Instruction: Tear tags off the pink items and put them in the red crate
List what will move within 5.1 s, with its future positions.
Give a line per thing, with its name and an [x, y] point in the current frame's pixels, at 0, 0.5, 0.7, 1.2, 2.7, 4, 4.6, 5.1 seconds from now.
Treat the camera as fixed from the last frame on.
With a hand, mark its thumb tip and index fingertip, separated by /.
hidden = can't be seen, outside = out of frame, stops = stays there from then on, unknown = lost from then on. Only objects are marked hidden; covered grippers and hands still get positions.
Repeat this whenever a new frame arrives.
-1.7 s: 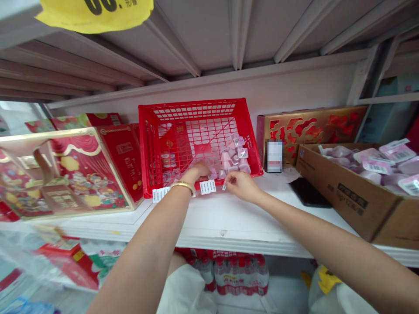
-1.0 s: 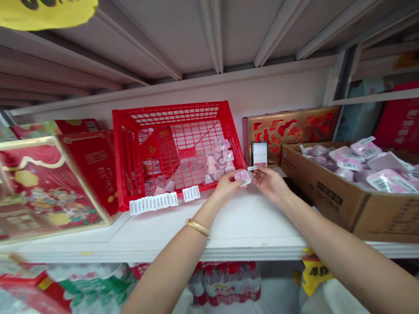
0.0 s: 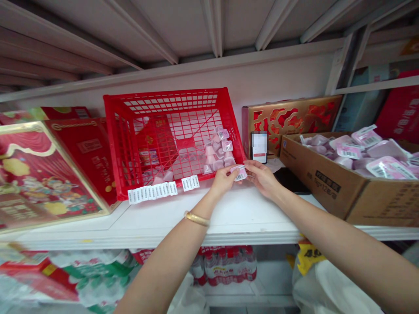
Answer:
pink jelly cup: hidden hidden hidden hidden hidden hidden [177, 155] [203, 157]
white label tag: [197, 181] [197, 181] [197, 181] [197, 181] [197, 181] [197, 181] [197, 183] [219, 164]
left hand: [242, 169]/[243, 167] [242, 170]/[244, 167] [242, 170]/[244, 167] [241, 170]/[244, 169] [304, 147]/[304, 133] [171, 181]/[169, 176] [178, 154]/[178, 150] [200, 157]/[200, 152]
right hand: [244, 166]/[246, 166] [245, 167]/[248, 167] [243, 168]/[246, 168] [243, 168]/[245, 169] [315, 127]/[316, 120] [198, 178]/[196, 180] [201, 178]/[197, 182] [221, 164]/[222, 164]

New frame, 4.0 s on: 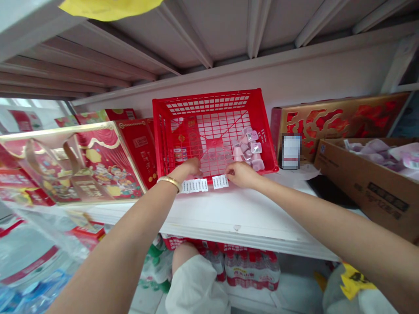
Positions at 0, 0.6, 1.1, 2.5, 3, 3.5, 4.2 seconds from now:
pink jelly cup: hidden [210, 152] [238, 156] [268, 177] stops
white label tag: [227, 181] [227, 180] [252, 164] [280, 149] [271, 166] [267, 167] [269, 169]
left hand: [200, 177]/[199, 172] [211, 152]/[211, 148] [235, 156]/[235, 152] [277, 179]/[272, 172] [276, 174]/[270, 167] [270, 170]/[267, 167] [272, 173]/[268, 168]
right hand: [228, 176]/[225, 178] [231, 177]/[227, 180] [253, 165]/[254, 164] [278, 167]/[282, 155] [281, 163]/[280, 166] [278, 166]/[277, 169] [270, 173]/[272, 171]

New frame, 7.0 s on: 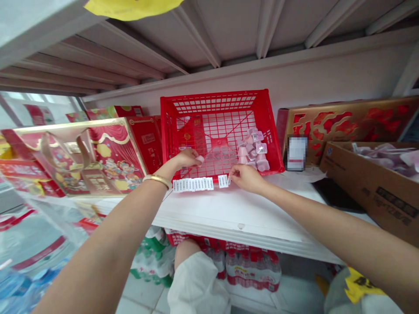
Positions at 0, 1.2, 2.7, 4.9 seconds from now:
pink jelly cup: [200, 160] [273, 178] [274, 181] hidden
white label tag: [227, 181] [281, 168] [276, 174] hidden
left hand: [201, 167]/[200, 161] [279, 181]/[277, 171] [278, 178]/[273, 175] [250, 152]/[253, 150]
right hand: [232, 177]/[230, 179] [288, 167]/[289, 168] [277, 176]/[278, 177] [335, 155]/[329, 151]

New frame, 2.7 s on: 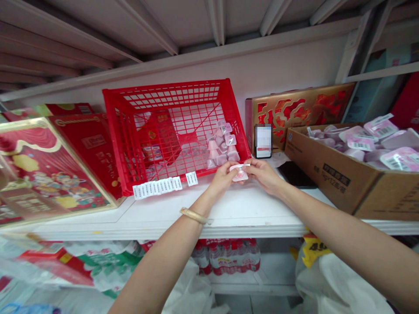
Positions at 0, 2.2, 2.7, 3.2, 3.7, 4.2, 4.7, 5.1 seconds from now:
pink jelly cup: hidden hidden hidden hidden [225, 151] [246, 168] [244, 171] [240, 171]
white label tag: [195, 178] [195, 178] [195, 178] [196, 179] [230, 167] [252, 159] [253, 156] [250, 158]
left hand: [243, 169]/[239, 167] [217, 146]/[219, 144] [212, 155]/[209, 154] [204, 158]/[201, 154] [220, 150]/[221, 147] [249, 171]/[247, 159] [249, 172]/[244, 162] [246, 169]/[242, 165]
right hand: [241, 168]/[243, 169] [285, 142]/[281, 138] [205, 180]/[200, 176] [196, 176]/[194, 175] [233, 165]/[234, 165] [258, 156]/[259, 155] [259, 154]/[260, 153] [257, 156]/[258, 157]

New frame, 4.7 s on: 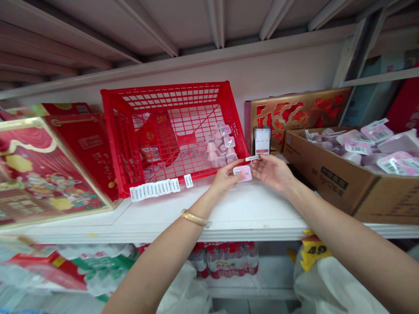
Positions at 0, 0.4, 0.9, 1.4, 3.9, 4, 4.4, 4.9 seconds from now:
white label tag: [252, 158] [249, 160] [242, 164] [240, 165] hidden hidden hidden hidden
left hand: [248, 175]/[243, 164] [245, 171]/[240, 167] [243, 169]/[243, 165] [240, 167]/[241, 166] [224, 145]/[229, 137] [206, 147]/[211, 142] [202, 158]/[207, 153] [213, 153]/[210, 149]
right hand: [258, 157]/[259, 156] [255, 158]/[257, 159] [251, 163]/[251, 163] [250, 163]/[250, 162] unknown

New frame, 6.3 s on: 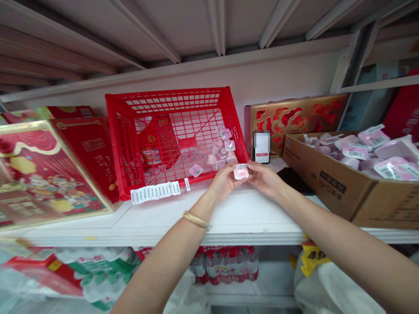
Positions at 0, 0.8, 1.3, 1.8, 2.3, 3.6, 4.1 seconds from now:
left hand: [237, 167]/[239, 164] [243, 168]/[237, 167] [242, 171]/[240, 169] [242, 171]/[239, 168] [245, 168]/[242, 165] [217, 157]/[224, 154] [201, 163]/[199, 162]
right hand: [247, 165]/[249, 165] [245, 167]/[247, 165] [243, 169]/[245, 169] [243, 170]/[246, 170] [242, 167]/[246, 167] [245, 174]/[241, 176] [188, 183]/[182, 181]

